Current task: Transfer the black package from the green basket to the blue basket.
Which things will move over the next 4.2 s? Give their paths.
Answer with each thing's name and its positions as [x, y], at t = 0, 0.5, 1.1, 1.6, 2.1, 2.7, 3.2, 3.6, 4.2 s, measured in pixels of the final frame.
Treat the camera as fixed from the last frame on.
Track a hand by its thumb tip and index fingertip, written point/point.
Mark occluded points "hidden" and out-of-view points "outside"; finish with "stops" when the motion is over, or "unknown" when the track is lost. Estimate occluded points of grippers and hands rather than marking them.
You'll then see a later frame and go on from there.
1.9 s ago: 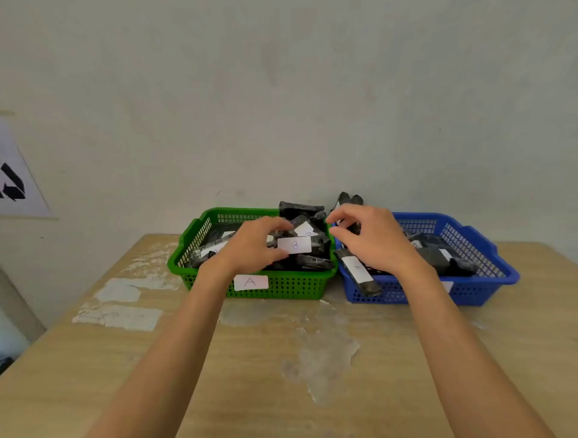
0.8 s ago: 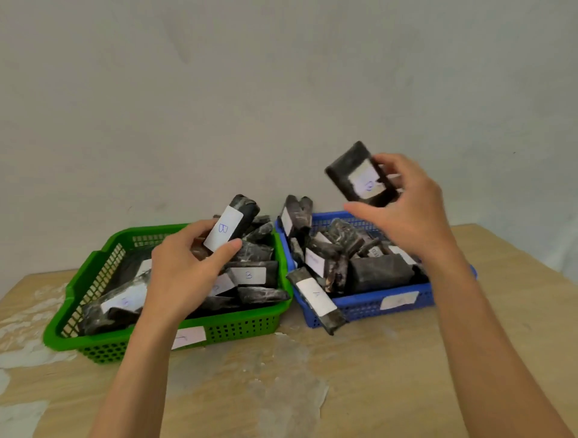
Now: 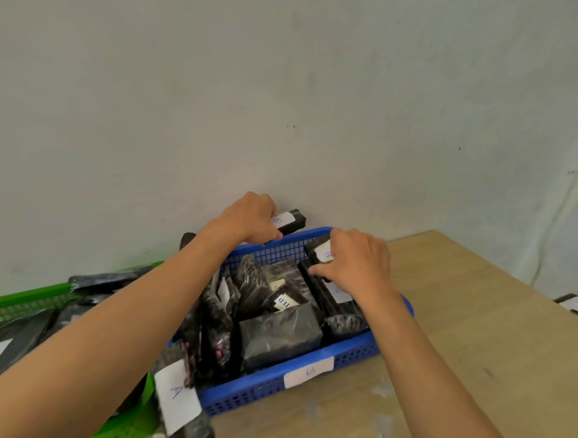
narrow black package labeled B: [286, 221] [301, 237] [310, 264] [308, 261] stops
black box package with torn B label: [322, 250] [322, 253] [324, 257] [327, 258] stops
flat black package labeled A: hidden hidden hidden hidden [203, 314] [142, 281] [131, 290] [68, 280] outside
long black package labeled A: [178, 396] [178, 396] [178, 396] [178, 396] [178, 396] [178, 396] [172, 399] [204, 320] [22, 273]
left hand: [282, 235]/[268, 228] [302, 251]/[287, 241] [310, 262]/[301, 259] [125, 286]/[136, 270] [134, 372]/[143, 343] [98, 283]/[118, 273] [98, 298]/[88, 279] [14, 282]/outside outside
right hand: [307, 266]/[337, 252] [337, 274]/[322, 264] [345, 267]/[330, 261] [189, 309]/[184, 303] [182, 346]/[191, 317] [144, 315]/[136, 304] outside/[168, 373] [193, 352]/[186, 314] [13, 272]/[2, 261]

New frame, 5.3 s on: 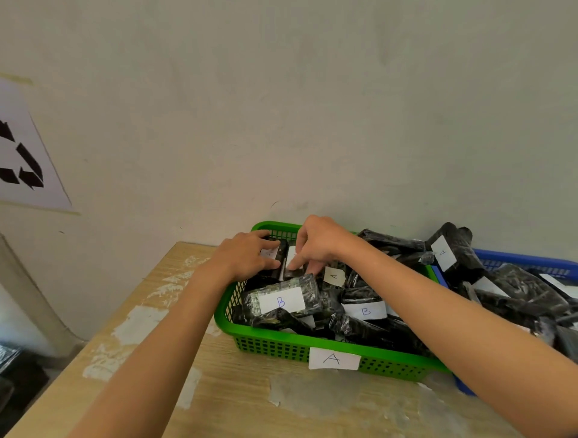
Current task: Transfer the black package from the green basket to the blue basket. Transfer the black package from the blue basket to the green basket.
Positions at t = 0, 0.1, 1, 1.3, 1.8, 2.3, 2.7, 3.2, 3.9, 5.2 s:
flat shiny black package labeled B: [282, 300] [282, 300] [410, 230] [449, 233] [552, 244] outside outside outside stops
small black package labeled B: [365, 309] [365, 309] [371, 307] [370, 299] [370, 309] [565, 240] outside outside outside hidden
left hand: [281, 260]/[280, 238] [281, 261]/[281, 239] [374, 312]/[374, 288] [374, 284]/[374, 280] [376, 324]/[380, 290] [553, 234]/[548, 217] outside outside outside outside
right hand: [290, 270]/[299, 256] [285, 262]/[292, 255] [439, 240]/[443, 227] [473, 246]/[484, 234] [571, 262]/outside outside outside outside outside outside

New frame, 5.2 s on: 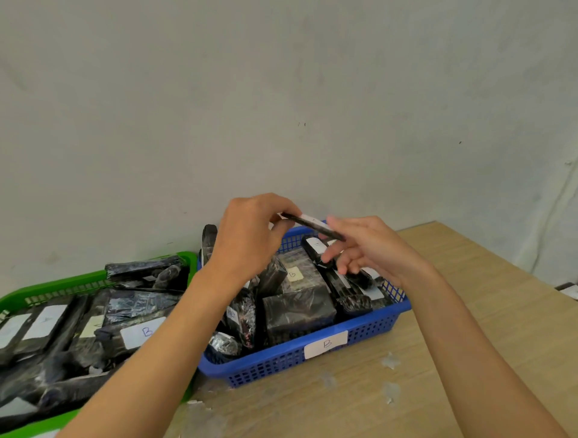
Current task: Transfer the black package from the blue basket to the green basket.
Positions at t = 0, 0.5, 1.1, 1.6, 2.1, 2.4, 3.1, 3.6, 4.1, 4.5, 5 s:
thin black package labeled A: [312, 226] [267, 225] [208, 232] [209, 238] [148, 239] [17, 277] outside outside [8, 320] stops
black box package with large A label: [299, 312] [299, 312] [307, 239] [279, 242] [272, 230] [156, 265] [53, 292] [71, 305] stops
long thick black package labeled B: hidden hidden hidden hidden hidden hidden outside outside outside outside [16, 330]
black package with orange spot labeled B: hidden hidden hidden hidden hidden hidden [21, 410] [21, 410] [21, 410] [21, 410] outside
left hand: [288, 220]/[300, 213] [251, 236]/[242, 212] [194, 245]/[177, 227] [197, 251]/[184, 233] [143, 248]/[117, 247] [3, 289]/outside outside outside outside outside outside
right hand: [325, 221]/[320, 237] [298, 256]/[301, 228] [324, 253]/[314, 220] [300, 258]/[277, 237] [273, 239]/[312, 188] [154, 254]/[209, 204] [58, 276]/[60, 265] [48, 291]/[44, 271] outside/[14, 313] outside/[14, 378] [52, 295]/[48, 279]

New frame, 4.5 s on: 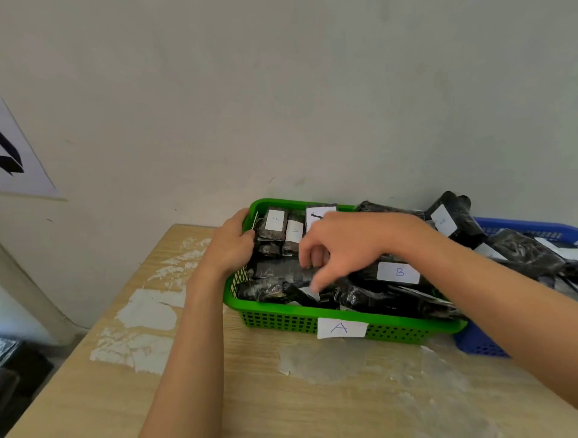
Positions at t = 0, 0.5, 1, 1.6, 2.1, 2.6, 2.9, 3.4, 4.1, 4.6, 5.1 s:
long thick black package labeled B: [284, 287] [334, 233] [376, 215] [487, 182] outside outside [575, 263] outside stops
black package with orange spot labeled B: [305, 294] [293, 291] [294, 284] [328, 207] [512, 207] [517, 206] [528, 212] outside outside outside outside
left hand: [249, 230]/[250, 208] [293, 302]/[292, 283] [297, 292]/[289, 286] [325, 215]/[322, 207] [520, 217]/[511, 209] [529, 221]/[506, 206] [523, 230]/[518, 210] outside outside/[539, 245] outside/[543, 247] outside
right hand: [308, 286]/[304, 269] [355, 213]/[348, 199] [402, 198]/[400, 191] [520, 192]/[478, 189] outside [561, 265]/outside [559, 258]/[564, 257] outside outside outside outside

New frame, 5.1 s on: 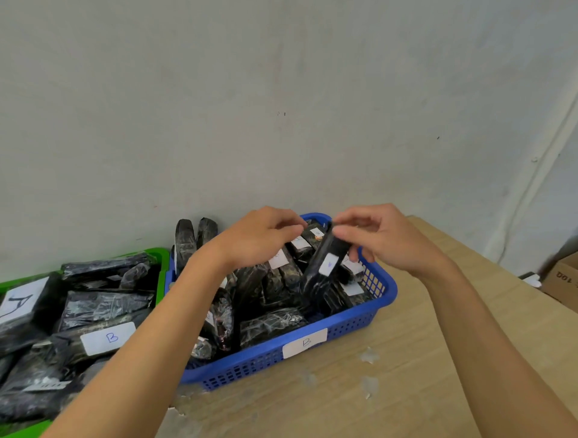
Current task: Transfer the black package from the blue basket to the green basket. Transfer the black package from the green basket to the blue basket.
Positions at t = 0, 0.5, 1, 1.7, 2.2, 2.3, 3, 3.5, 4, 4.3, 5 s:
slim black package with small A label: [326, 262] [272, 220] [237, 231] [210, 225] [206, 226] [195, 227] outside outside outside outside outside
thick black package labeled A: [273, 326] [273, 326] [272, 320] [281, 238] [261, 248] [251, 255] outside outside outside outside outside
left hand: [299, 226]/[306, 227] [267, 230]/[272, 224] [233, 240]/[237, 230] [209, 219]/[217, 223] [239, 245]/[220, 231] [228, 252]/[210, 232] outside outside outside outside outside
right hand: [335, 232]/[331, 230] [305, 252]/[311, 261] [288, 317]/[297, 295] [310, 238]/[310, 229] [302, 243]/[302, 240] [292, 257]/[292, 248] outside outside outside outside outside

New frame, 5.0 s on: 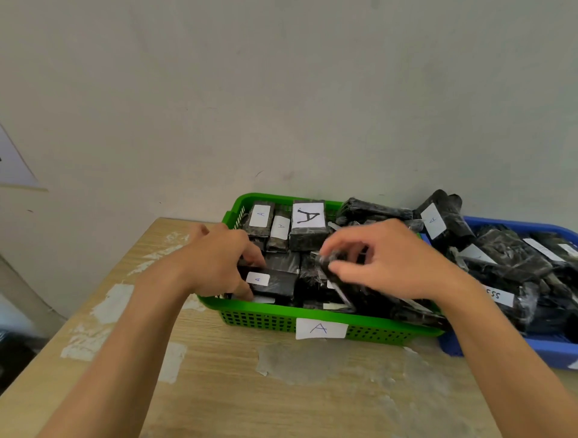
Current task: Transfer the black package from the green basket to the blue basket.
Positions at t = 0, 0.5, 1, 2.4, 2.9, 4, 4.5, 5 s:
slim black package with small A label: [264, 281] [276, 279] [276, 279] [276, 279] [276, 279] [276, 279] [276, 279] hidden
shiny black package with small A label: [336, 275] [326, 228] [306, 212] [265, 256] [227, 253] [227, 253] [227, 253] hidden
long flat black package labeled B: [379, 271] [379, 271] [380, 271] [374, 269] [341, 227] [338, 202] [521, 219] outside
wide flat black package labeled B: [411, 306] [411, 306] [411, 306] [411, 306] [411, 306] [532, 171] outside outside
left hand: [258, 293]/[266, 262] [324, 248]/[331, 213] [308, 226]/[312, 203] [273, 244]/[285, 225] [331, 231]/[328, 222] [340, 217]/[325, 206] [520, 245]/[505, 229] outside
right hand: [331, 266]/[319, 257] [364, 236]/[355, 204] [398, 270]/[399, 259] [391, 268]/[384, 255] [409, 299]/[398, 255] outside outside outside

